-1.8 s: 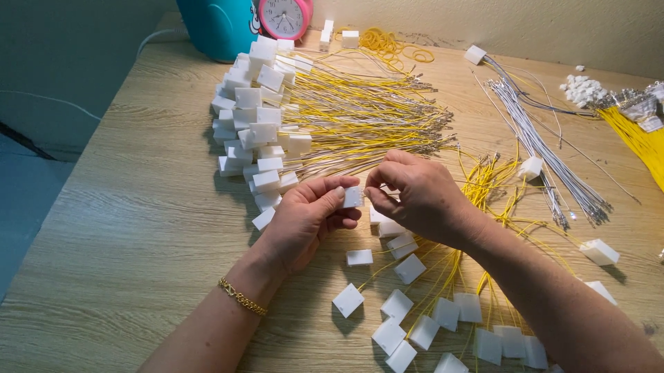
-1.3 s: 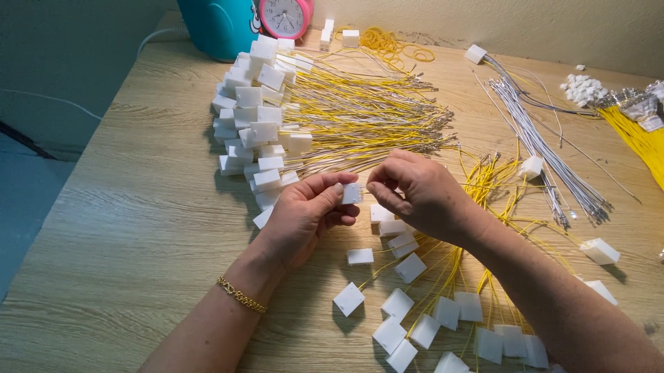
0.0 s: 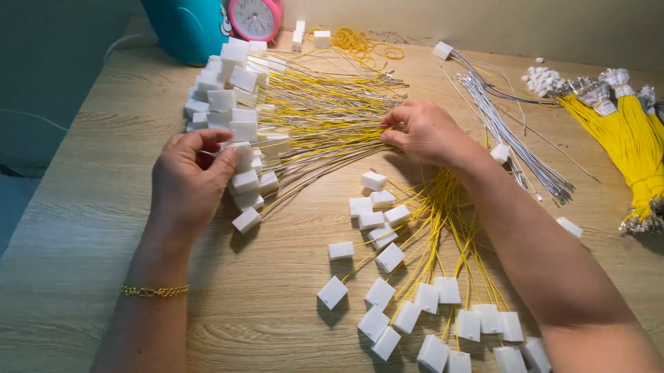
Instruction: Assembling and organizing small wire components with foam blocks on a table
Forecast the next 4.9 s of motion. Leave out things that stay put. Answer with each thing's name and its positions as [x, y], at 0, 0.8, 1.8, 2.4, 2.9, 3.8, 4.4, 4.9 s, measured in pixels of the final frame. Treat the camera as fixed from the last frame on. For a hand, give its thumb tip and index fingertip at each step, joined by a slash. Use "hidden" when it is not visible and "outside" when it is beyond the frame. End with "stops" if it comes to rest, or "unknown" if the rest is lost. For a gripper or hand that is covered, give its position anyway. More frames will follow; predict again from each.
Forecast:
white connector block with yellow wire: [570, 228] [570, 228] [570, 228] [570, 228] [570, 228] [588, 279] outside [535, 279]
left hand: [237, 151]/[232, 137] [344, 199]/[352, 184] [385, 156]/[387, 139] [371, 147]/[377, 136] [398, 185]/[403, 176] [390, 214]/[399, 191] [397, 212]/[407, 190] [443, 215]/[443, 185]
right hand: [381, 136]/[383, 129] [467, 166]/[464, 166] [461, 154]/[457, 154] [464, 145]/[469, 153] [503, 152]/[502, 147] [543, 265]/[543, 251] [570, 265]/[575, 222] [443, 231]/[448, 167]

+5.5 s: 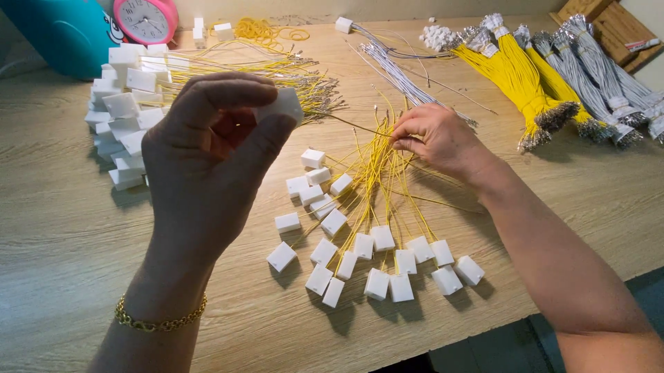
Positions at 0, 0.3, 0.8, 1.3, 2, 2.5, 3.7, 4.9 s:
white connector block with yellow wire: [281, 107] [306, 166] [259, 157] [299, 159] [262, 166] [260, 165] [264, 172] [267, 174]
thin gray wire: hidden hidden hidden hidden hidden [401, 80] [374, 59] [282, 156]
left hand: [290, 117]/[273, 99] [314, 173]/[312, 161] [263, 165]/[259, 138] [288, 164]/[296, 145] [255, 171]/[256, 151] [251, 172]/[255, 153] [254, 175]/[257, 160] [253, 178]/[261, 163]
right hand: [392, 148]/[392, 141] [397, 159]/[391, 157] [417, 123]/[410, 116] [544, 37]/[539, 38] [423, 131]/[415, 132] [377, 51]/[376, 54] [360, 36]/[355, 35] [286, 152]/[291, 155]

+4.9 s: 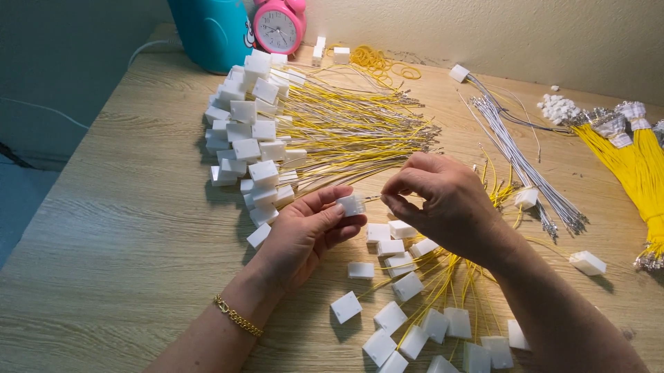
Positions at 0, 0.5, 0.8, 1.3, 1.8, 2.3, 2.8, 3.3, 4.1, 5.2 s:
white connector block with yellow wire: [352, 205] [354, 207] [355, 209] [358, 212] [359, 211] [360, 213] [360, 212] [355, 207] [330, 176] [247, 95]
thin gray wire: [382, 198] [381, 199] [382, 197] [376, 205] [378, 204] [377, 208] [376, 206] [376, 202] [394, 171] [353, 107]
left hand: [342, 208]/[351, 193] [344, 210]/[354, 195] [345, 211]/[357, 196] [351, 213]/[361, 198] [350, 213]/[359, 197] [351, 213]/[360, 194] [350, 213]/[359, 195] [345, 208]/[355, 188] [323, 178]/[330, 156] [240, 77]/[240, 71]
right hand: [386, 194]/[392, 200] [387, 194]/[391, 203] [387, 194]/[391, 202] [376, 203]/[382, 209] [383, 204]/[381, 203] [379, 205]/[386, 210] [379, 200]/[386, 204] [382, 198]/[381, 200] [423, 178]/[411, 176] [469, 128]/[464, 123]

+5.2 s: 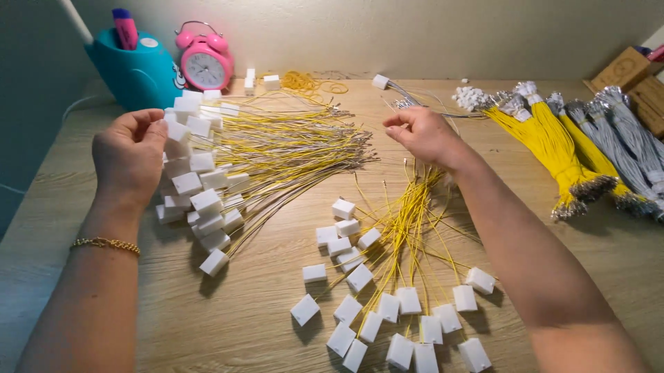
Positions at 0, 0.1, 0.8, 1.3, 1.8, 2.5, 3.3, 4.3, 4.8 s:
white connector block with yellow wire: [465, 297] [465, 297] [465, 297] [465, 297] [465, 297] [465, 297] [465, 293] [496, 283] [308, 174]
left hand: [166, 121]/[166, 116] [167, 120]/[168, 115] [253, 168]/[264, 150] [323, 243]/[339, 225] [326, 248]/[343, 230] [329, 248]/[342, 239] [399, 256]/[405, 246] [496, 298]/[492, 267] [306, 190]/[309, 158]
right hand: [388, 130]/[384, 127] [409, 128]/[405, 125] [456, 178]/[454, 177] [468, 223]/[465, 222] [473, 284]/[482, 281] [477, 279]/[463, 262] [460, 316]/[447, 280] [498, 255]/[486, 223] [313, 181]/[302, 179]

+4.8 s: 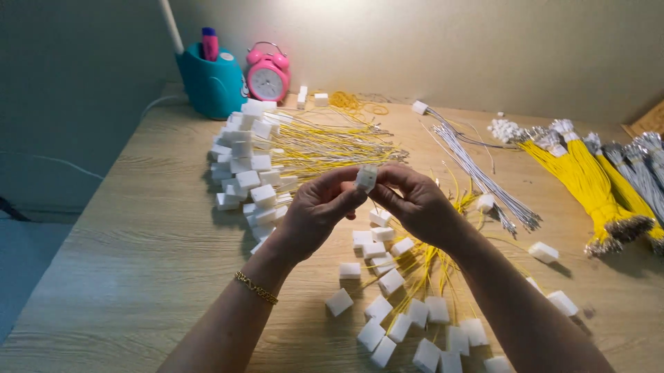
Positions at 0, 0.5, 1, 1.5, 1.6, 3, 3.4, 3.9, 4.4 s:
white connector block with yellow wire: [366, 178] [321, 174] [334, 190] [329, 201] [327, 204] [340, 221] [341, 220] [343, 217] [339, 215]
thin gray wire: hidden hidden hidden hidden hidden [474, 167] [474, 163] [483, 152] [406, 166]
left hand: [363, 192]/[367, 166] [308, 178]/[325, 162] [319, 191]/[331, 175] [319, 203]/[326, 190] [317, 206]/[323, 192] [328, 224]/[335, 215] [329, 224]/[336, 214] [331, 220]/[339, 210] [331, 216]/[338, 203]
right hand: [370, 185]/[360, 183] [345, 176]/[337, 171] [359, 181]/[353, 183] [368, 197]/[368, 195] [385, 206]/[384, 206] [461, 148]/[468, 154] [460, 145]/[462, 156] [470, 139]/[468, 142] [409, 157]/[409, 165]

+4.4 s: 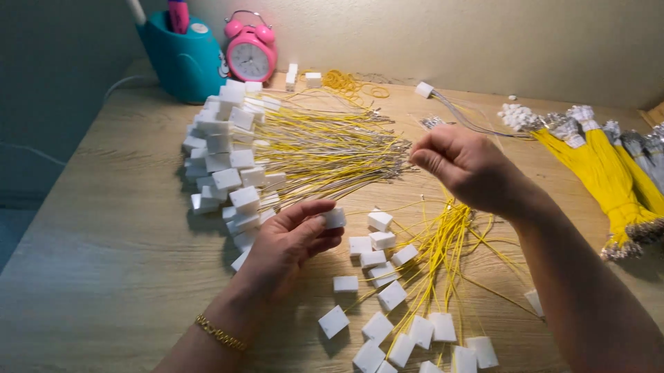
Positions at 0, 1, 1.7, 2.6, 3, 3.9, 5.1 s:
white connector block with yellow wire: [332, 219] [328, 213] [333, 216] [334, 215] [335, 219] [334, 220] [233, 151]
thin gray wire: [411, 163] [363, 202] [355, 209] [352, 209] [352, 215] [349, 217] [333, 155]
left hand: [323, 219]/[332, 204] [313, 214]/[322, 198] [319, 216]/[328, 199] [322, 214]/[331, 198] [323, 217]/[333, 201] [324, 216]/[334, 200] [216, 150]/[227, 137]
right hand: [415, 152]/[414, 161] [371, 195]/[376, 201] [363, 202]/[364, 208] [356, 205]/[355, 209] [355, 210]/[362, 216] [353, 212]/[358, 217] [417, 154]/[409, 162]

